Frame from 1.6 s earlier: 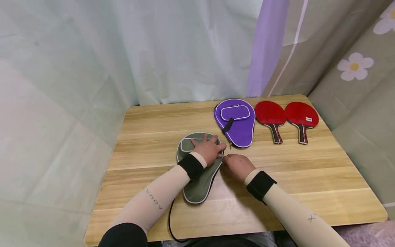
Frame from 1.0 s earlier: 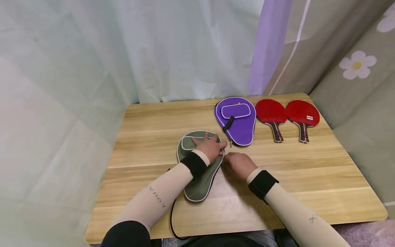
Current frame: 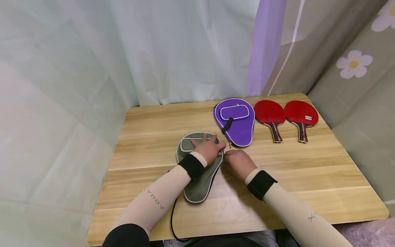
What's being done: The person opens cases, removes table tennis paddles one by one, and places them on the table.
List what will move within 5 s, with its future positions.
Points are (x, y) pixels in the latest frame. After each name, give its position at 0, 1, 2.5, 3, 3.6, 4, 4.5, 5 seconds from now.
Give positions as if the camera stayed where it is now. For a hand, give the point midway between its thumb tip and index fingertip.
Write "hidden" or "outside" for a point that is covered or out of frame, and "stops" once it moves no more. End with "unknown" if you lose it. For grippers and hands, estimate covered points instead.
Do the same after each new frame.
left hand: (216, 150) (208, 159) (194, 169) (197, 168) stops
right hand: (218, 162) (216, 164) (214, 171) (215, 174) (214, 184) (213, 189) (206, 199) (198, 201)

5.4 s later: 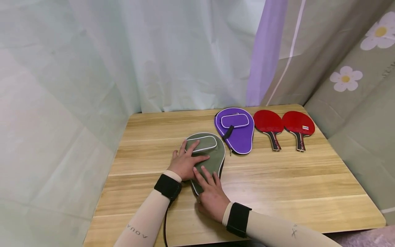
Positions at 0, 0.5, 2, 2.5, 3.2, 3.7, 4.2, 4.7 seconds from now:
olive green paddle case: (204, 163) (204, 162) (203, 162) (201, 161) (196, 162) (186, 165) (184, 165) (182, 168)
left hand: (199, 166) (200, 166) (219, 178) (215, 174) (195, 166) (176, 165) (169, 170) (172, 175)
right hand: (194, 205) (189, 199) (216, 175) (215, 176) (213, 174) (213, 176) stops

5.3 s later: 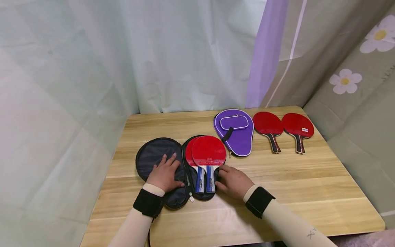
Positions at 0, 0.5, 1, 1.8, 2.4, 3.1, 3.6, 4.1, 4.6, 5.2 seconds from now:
red paddle with blue handle: (209, 157) (209, 157) (209, 157) (209, 157) (213, 154) (255, 144) (285, 149) (306, 158) (320, 163) (325, 167)
right hand: (211, 181) (208, 181) (205, 181) (206, 183) (212, 179) (249, 169) (275, 173) (294, 180) (306, 185) (310, 188)

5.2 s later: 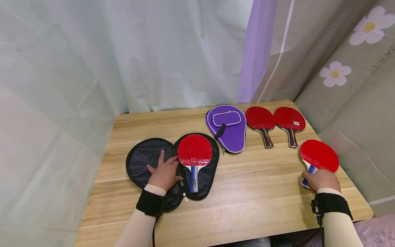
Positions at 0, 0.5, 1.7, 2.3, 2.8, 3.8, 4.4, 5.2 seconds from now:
red paddle with blue handle: (195, 156) (195, 156) (195, 156) (195, 156) (195, 156) (195, 157) (197, 155) (222, 151)
right hand: (303, 182) (301, 181) (289, 164) (209, 166) (196, 175) (190, 181) (196, 178) (221, 175)

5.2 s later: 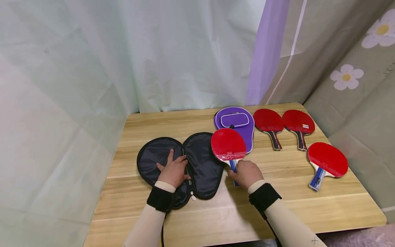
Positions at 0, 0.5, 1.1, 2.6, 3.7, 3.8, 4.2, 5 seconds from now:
red paddle with blue handle: (230, 151) (252, 157) (270, 163) (275, 169) stops
right hand: (228, 175) (250, 181) (268, 189) (275, 195) (258, 166) (243, 163) (205, 164) (199, 171)

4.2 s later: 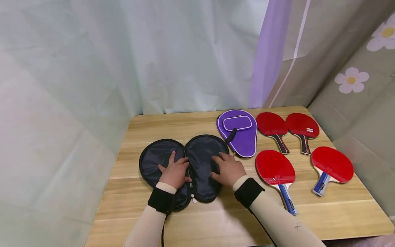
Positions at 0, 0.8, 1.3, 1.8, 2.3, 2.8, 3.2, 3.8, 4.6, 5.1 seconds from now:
olive green paddle case: (185, 170) (185, 170) (185, 170) (187, 168) (198, 166) (205, 165) (203, 167) (202, 168) (201, 166) (200, 160)
left hand: (183, 173) (162, 159) (152, 158) (158, 146) (183, 142) (203, 151) (211, 163) (204, 169) (203, 166) (202, 176)
right hand: (207, 167) (201, 174) (201, 174) (201, 173) (207, 173) (213, 170) (214, 168) (216, 168) (204, 184) (202, 179)

